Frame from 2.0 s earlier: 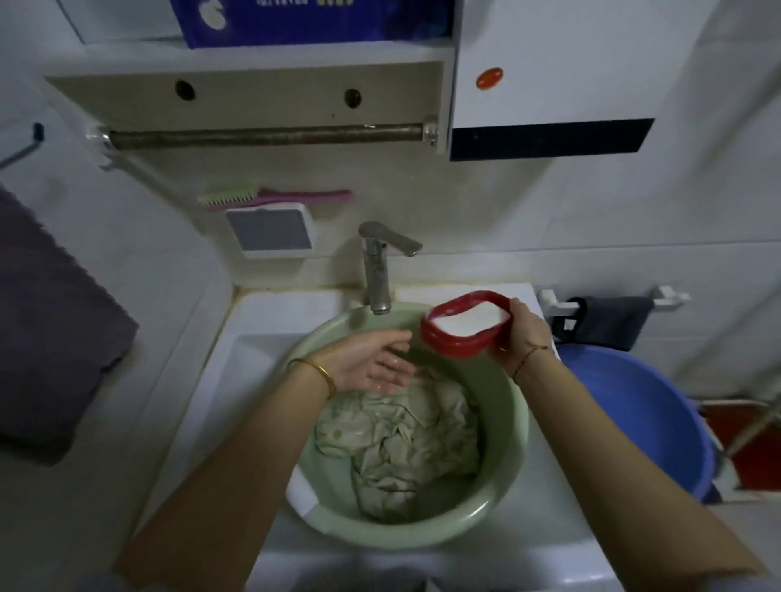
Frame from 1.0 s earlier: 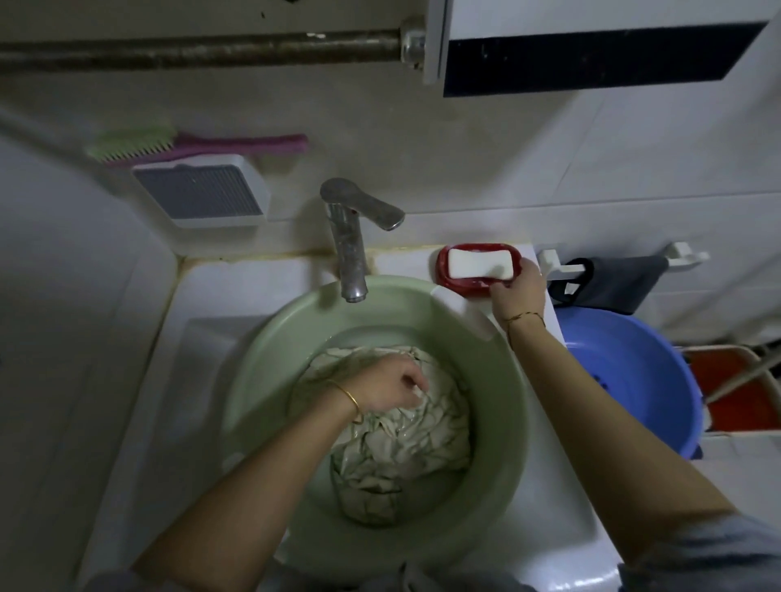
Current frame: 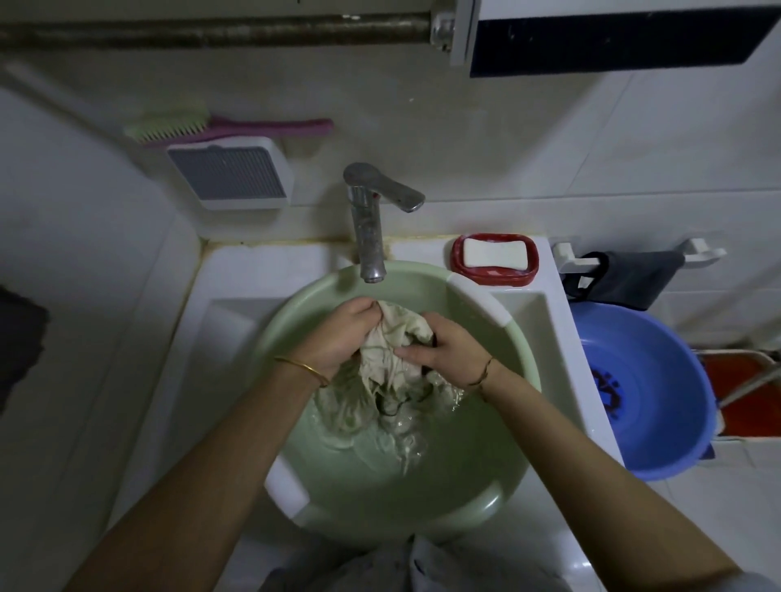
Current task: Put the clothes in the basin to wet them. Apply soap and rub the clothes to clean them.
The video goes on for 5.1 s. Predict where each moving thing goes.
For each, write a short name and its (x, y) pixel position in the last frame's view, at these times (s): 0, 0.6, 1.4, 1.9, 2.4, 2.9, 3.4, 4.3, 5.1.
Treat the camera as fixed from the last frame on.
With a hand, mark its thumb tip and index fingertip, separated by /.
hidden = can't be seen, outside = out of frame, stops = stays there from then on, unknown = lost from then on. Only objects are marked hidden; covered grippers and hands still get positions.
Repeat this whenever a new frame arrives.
cream and green patterned shirt: (384, 372) (418, 360) (387, 377) (358, 374) (372, 340) (388, 369) (401, 350) (373, 387) (387, 371)
left hand: (386, 308)/(401, 311) (397, 283)/(401, 280) (361, 291)/(377, 295) (314, 245)/(323, 279) (217, 210)/(249, 242) (317, 316)/(326, 285) (377, 274)/(375, 241) (338, 353)/(361, 340) (357, 353)/(381, 330)
right hand: (394, 354)/(400, 340) (427, 338)/(415, 319) (427, 269)/(444, 269) (413, 335)/(408, 321) (510, 226)/(510, 239) (463, 261)/(468, 283) (397, 321)/(418, 336) (414, 278)/(399, 311) (507, 256)/(493, 238)

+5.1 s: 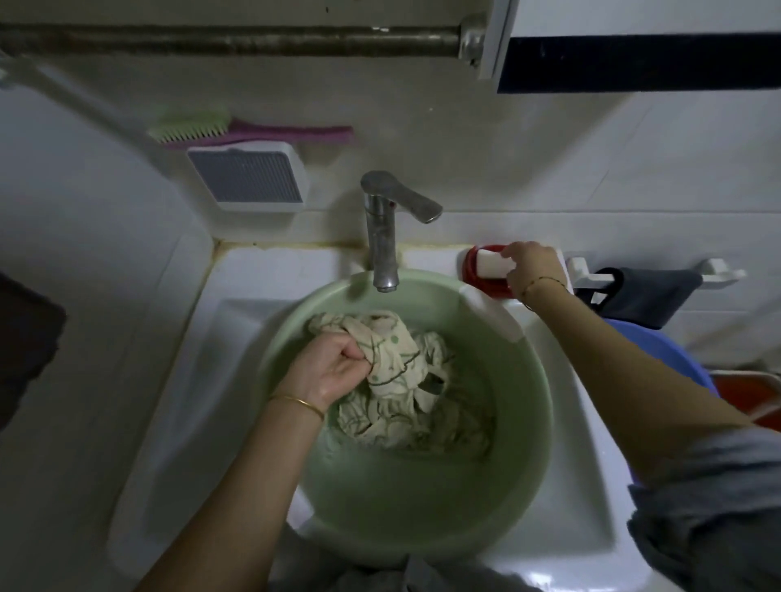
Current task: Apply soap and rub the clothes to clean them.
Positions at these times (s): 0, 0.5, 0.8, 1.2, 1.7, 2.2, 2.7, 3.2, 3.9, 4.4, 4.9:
white soap bar: (497, 264) (493, 258) (496, 253) (493, 286) (437, 394) (448, 382) (428, 360) (402, 334) (349, 363) (319, 356) (322, 363)
cream and green patterned shirt: (397, 381) (402, 379) (400, 375) (388, 373) (383, 403) (387, 404) (378, 378) (383, 392) (387, 406) (392, 385) (376, 385)
left hand: (367, 362)/(392, 339) (377, 330)/(388, 319) (354, 308)/(383, 314) (345, 318)/(378, 307) (352, 321)/(385, 321) (338, 346)/(358, 317) (286, 296)/(353, 297) (326, 305)/(385, 300) (363, 327)/(371, 298) (326, 324)/(329, 293) (329, 325)/(334, 297)
right hand: (521, 270)/(507, 250) (503, 276)/(496, 242) (520, 256)/(504, 249) (486, 303)/(499, 280) (420, 387)/(430, 363) (433, 381)/(450, 360) (451, 411)/(451, 362) (400, 319)/(404, 301) (415, 408)/(408, 356) (472, 344)/(480, 372) (392, 415)/(403, 394)

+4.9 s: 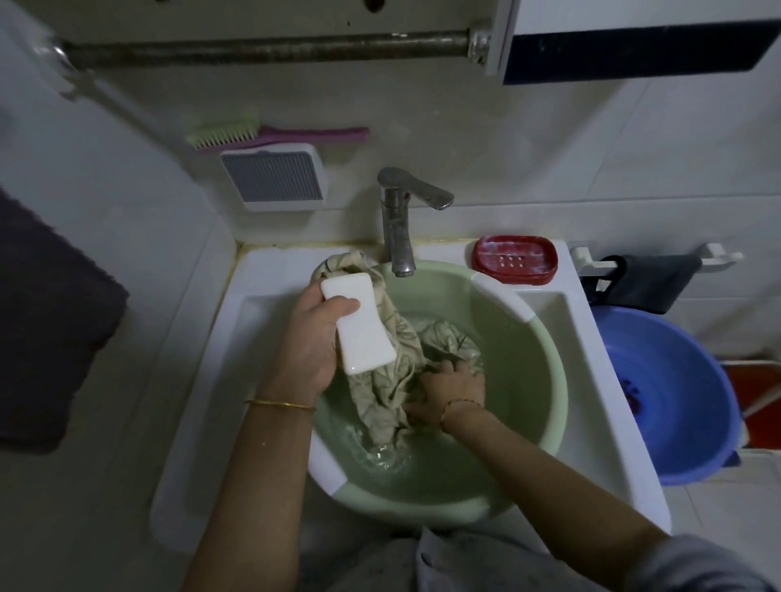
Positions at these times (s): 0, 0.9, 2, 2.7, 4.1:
white soap bar: (359, 322) (346, 332) (404, 356) (425, 348) (412, 346)
cream and green patterned shirt: (397, 366) (412, 372) (421, 348) (422, 345) (419, 357)
left hand: (355, 304)/(358, 280) (342, 316)/(342, 289) (366, 298)/(415, 298) (437, 349)/(429, 311) (411, 335)/(401, 306)
right hand: (412, 398)/(421, 380) (459, 351)/(471, 368) (401, 315)/(408, 326) (440, 294)/(446, 302) (424, 308)/(432, 323)

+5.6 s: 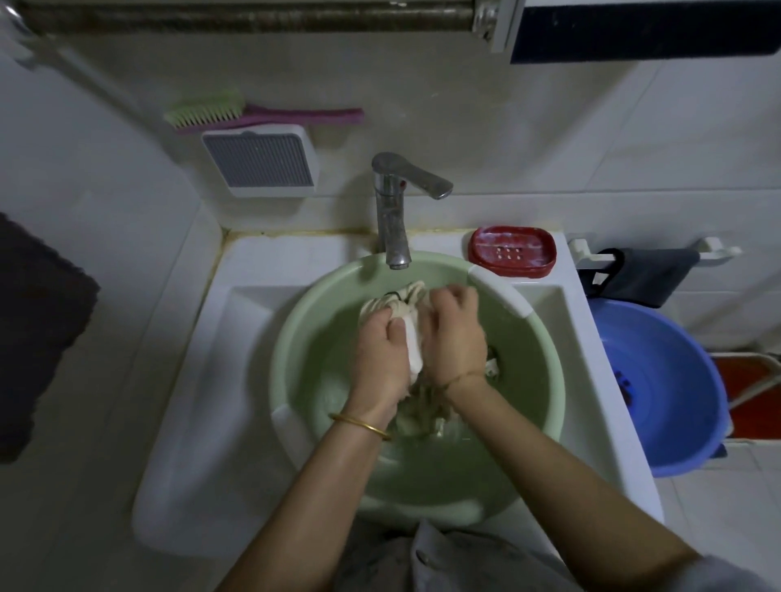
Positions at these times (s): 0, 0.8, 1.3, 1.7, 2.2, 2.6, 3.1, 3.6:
white soap bar: (411, 345) (423, 340) (407, 325) (424, 337) (414, 333) (400, 335) (419, 338) (412, 333)
left hand: (394, 318)/(401, 305) (405, 319)/(410, 308) (391, 316)/(403, 305) (410, 314)/(417, 302) (402, 310)/(413, 298) (398, 318)/(416, 297) (406, 319)/(417, 306) (405, 319)/(421, 303)
right hand: (426, 307)/(427, 306) (440, 288)/(445, 299) (413, 311)/(419, 323) (443, 282)/(446, 296) (425, 290)/(433, 299) (403, 310)/(415, 318) (432, 286)/(440, 299) (426, 290)/(432, 304)

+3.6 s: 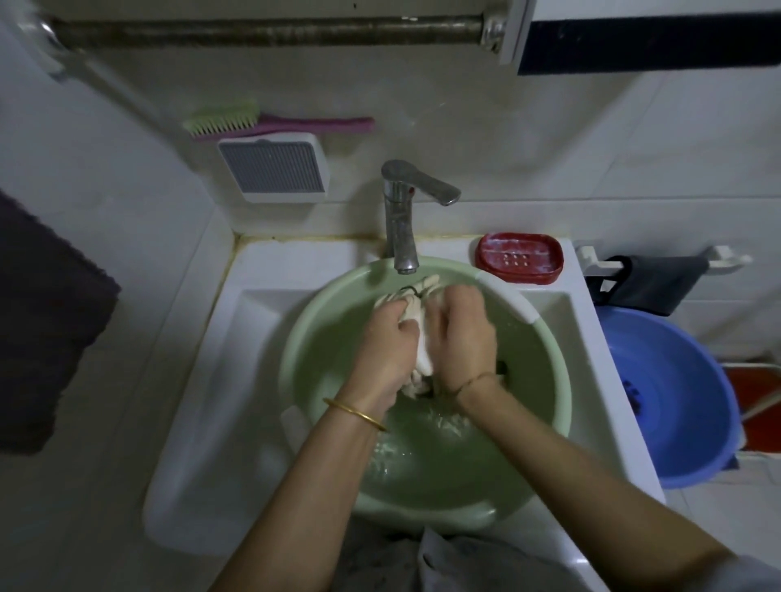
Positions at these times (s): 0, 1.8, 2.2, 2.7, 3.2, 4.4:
white soap bar: (420, 336) (516, 276) (518, 247) stops
cream and green patterned shirt: (423, 354) (458, 365) (454, 356) (454, 354) (454, 342) (444, 345)
left hand: (413, 322)/(429, 306) (452, 271)/(455, 299) (448, 268)/(458, 283) (462, 237)/(467, 269) (412, 334)/(405, 323) (448, 253)/(468, 272)
right hand: (434, 294)/(439, 307) (533, 268)/(519, 275) (528, 239)/(530, 246) (470, 277)/(439, 257) (471, 253)/(479, 260) (454, 253)/(448, 273)

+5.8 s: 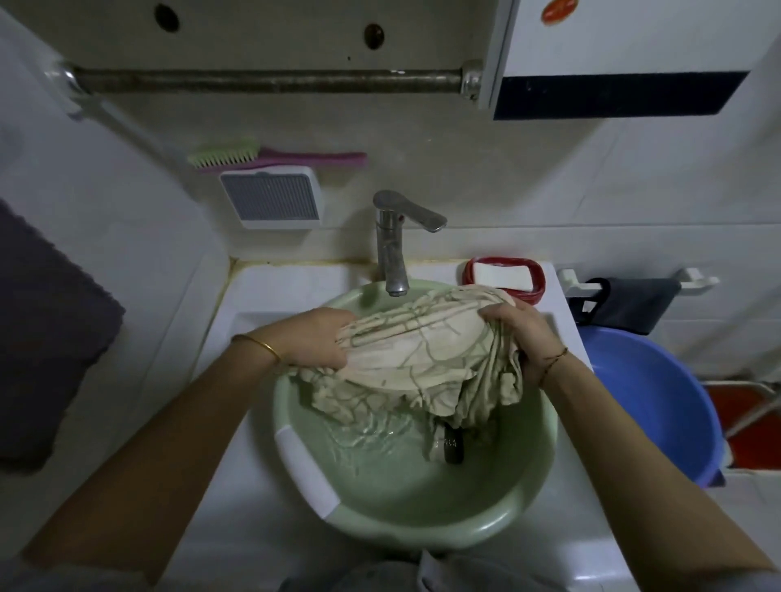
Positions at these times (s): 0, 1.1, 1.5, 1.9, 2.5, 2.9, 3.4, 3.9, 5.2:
cream and green patterned shirt: (421, 360) (430, 360) (431, 354) (431, 371) (432, 395) (434, 356) (444, 397) stops
left hand: (350, 348)/(354, 337) (380, 368)/(383, 356) (369, 350)/(392, 319) (400, 303)/(429, 319) (427, 323)/(442, 336) (395, 330)/(403, 313) (425, 318)/(452, 341) (411, 322)/(443, 337) (398, 316)/(419, 319)
right hand: (468, 320)/(466, 312) (459, 327)/(458, 313) (478, 313)/(476, 291) (385, 325)/(405, 339) (412, 321)/(412, 343) (456, 316)/(470, 317) (414, 290)/(422, 331) (406, 303)/(420, 345) (392, 305)/(395, 333)

